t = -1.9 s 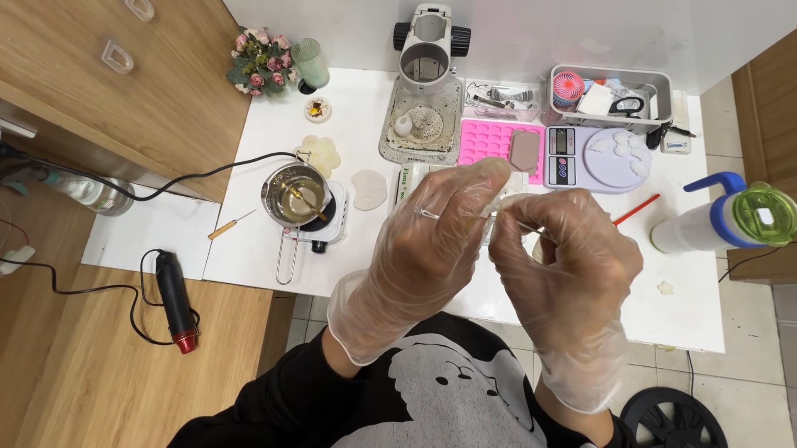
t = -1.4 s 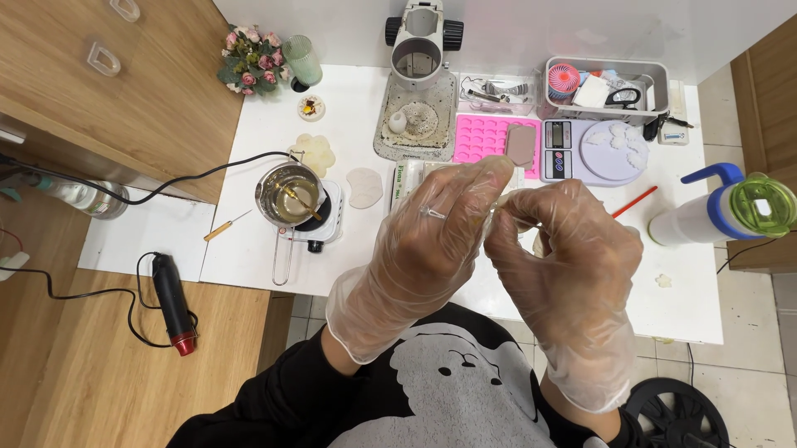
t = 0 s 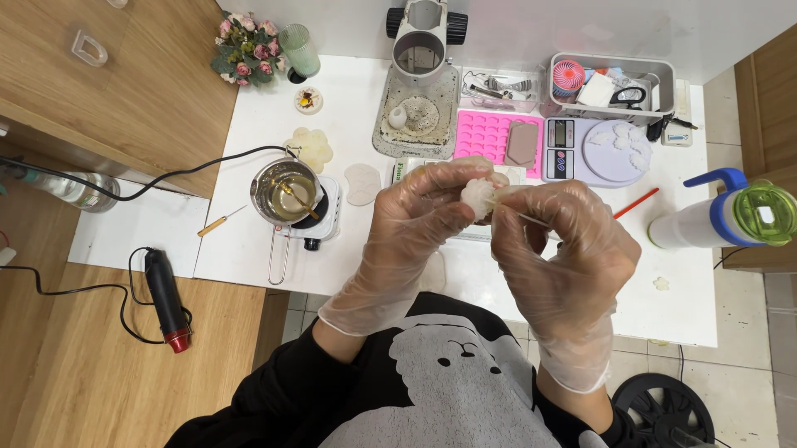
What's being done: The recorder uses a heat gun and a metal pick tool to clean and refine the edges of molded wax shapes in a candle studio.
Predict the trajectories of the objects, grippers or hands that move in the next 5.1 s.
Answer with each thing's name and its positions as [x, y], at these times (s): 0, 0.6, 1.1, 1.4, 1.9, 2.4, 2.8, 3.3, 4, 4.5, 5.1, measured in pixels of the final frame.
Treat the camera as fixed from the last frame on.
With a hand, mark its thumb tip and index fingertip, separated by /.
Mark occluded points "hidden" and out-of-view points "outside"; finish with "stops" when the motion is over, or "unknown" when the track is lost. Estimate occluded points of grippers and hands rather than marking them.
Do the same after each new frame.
white wax flower: [478, 197] [470, 191] [476, 193] [482, 195] [477, 193] [362, 197] [183, 331] [75, 416] [78, 321] [363, 155] [455, 159]
wooden-handled metal pick: [218, 223] [218, 223] [218, 223] [218, 223] [218, 223] [218, 223] [218, 223] [218, 223] [181, 185] [472, 193] [559, 228]
candle wick with metal tab: [530, 219] [536, 219] [531, 215] [534, 214] [527, 211] [474, 185] [228, 327] [115, 423] [115, 346] [377, 215] [452, 216]
left hand: [464, 209]/[479, 172] [443, 184]/[484, 164] [464, 196]/[486, 168] [469, 204]/[486, 183] [472, 215]/[476, 175] [350, 204]/[379, 178] [161, 349]/[183, 307] [44, 440]/[69, 400] [37, 349]/[85, 303] [329, 151]/[360, 133] [432, 155]/[448, 142]
right hand: [496, 206]/[506, 208] [509, 197]/[517, 209] [497, 198]/[510, 207] [503, 199]/[517, 211] [494, 194]/[507, 206] [453, 180]/[456, 196] [232, 299]/[242, 317] [205, 267]/[212, 260] [176, 196]/[182, 188] [426, 185]/[448, 179] [508, 197]/[536, 187]

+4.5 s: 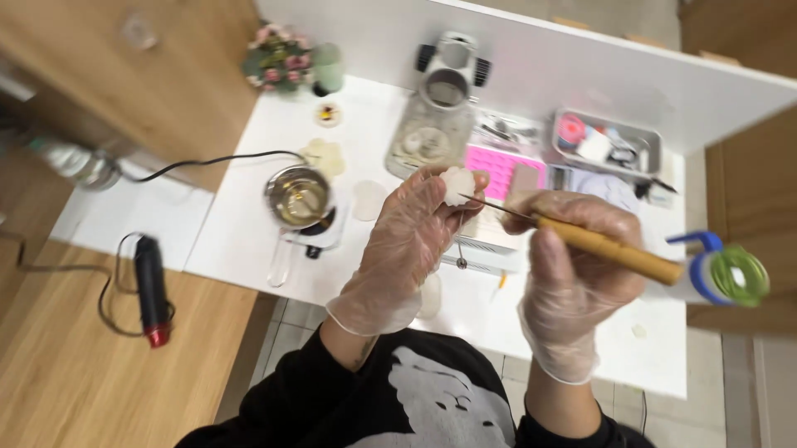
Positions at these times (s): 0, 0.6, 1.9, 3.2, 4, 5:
white wax flower: [456, 185] [540, 202] [512, 194] [515, 196] [512, 199] [490, 192]
wooden-handled metal pick: [585, 240] [660, 283] [592, 268] [610, 261] [614, 261] [634, 263]
candle wick with metal tab: [460, 241] [529, 253] [495, 246] [505, 247] [497, 245] [488, 250]
left hand: [429, 178]/[453, 165] [523, 196]/[532, 186] [495, 193]/[507, 183] [489, 187]/[513, 176] [495, 196]/[517, 175] [472, 188]/[502, 171]
right hand: [542, 227]/[559, 223] [614, 249]/[643, 244] [550, 235]/[574, 238] [572, 243]/[582, 231] [576, 234]/[581, 250] [602, 248]/[609, 243]

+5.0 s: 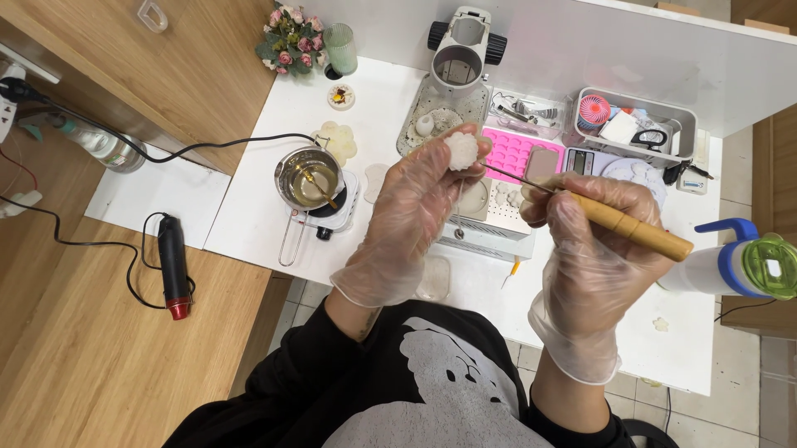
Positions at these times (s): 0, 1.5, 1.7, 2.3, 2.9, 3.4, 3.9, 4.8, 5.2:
white wax flower: [461, 151] [480, 157] [475, 154] [481, 158] [483, 154] [492, 158] stops
wooden-handled metal pick: [598, 214] [584, 231] [590, 224] [583, 221] [583, 225] [572, 227] [585, 226] [581, 235] [573, 236]
candle wick with metal tab: [460, 212] [469, 224] [466, 221] [467, 221] [472, 218] stops
left hand: [439, 145]/[475, 131] [455, 153]/[477, 147] [450, 151]/[472, 143] [455, 154]/[471, 145] [457, 149]/[477, 142] [469, 152]/[487, 150] stops
right hand: [563, 199]/[575, 196] [540, 206]/[558, 200] [549, 200]/[567, 191] [540, 193]/[550, 195] [540, 193]/[558, 192] [531, 192]/[548, 194] [544, 195]/[556, 201] [540, 194]/[554, 206] [530, 191]/[546, 208]

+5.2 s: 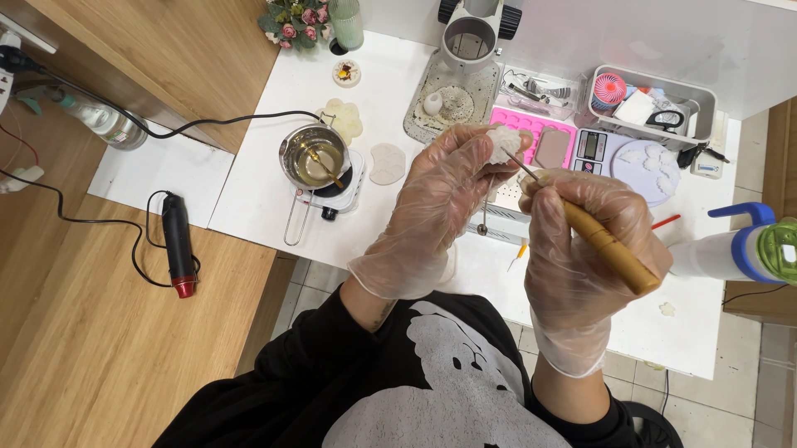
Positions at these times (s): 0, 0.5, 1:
wooden-handled metal pick: [588, 230] [566, 224] [581, 223]
right hand: [544, 182]/[559, 199] [522, 178]/[538, 192] [537, 178]/[551, 192]

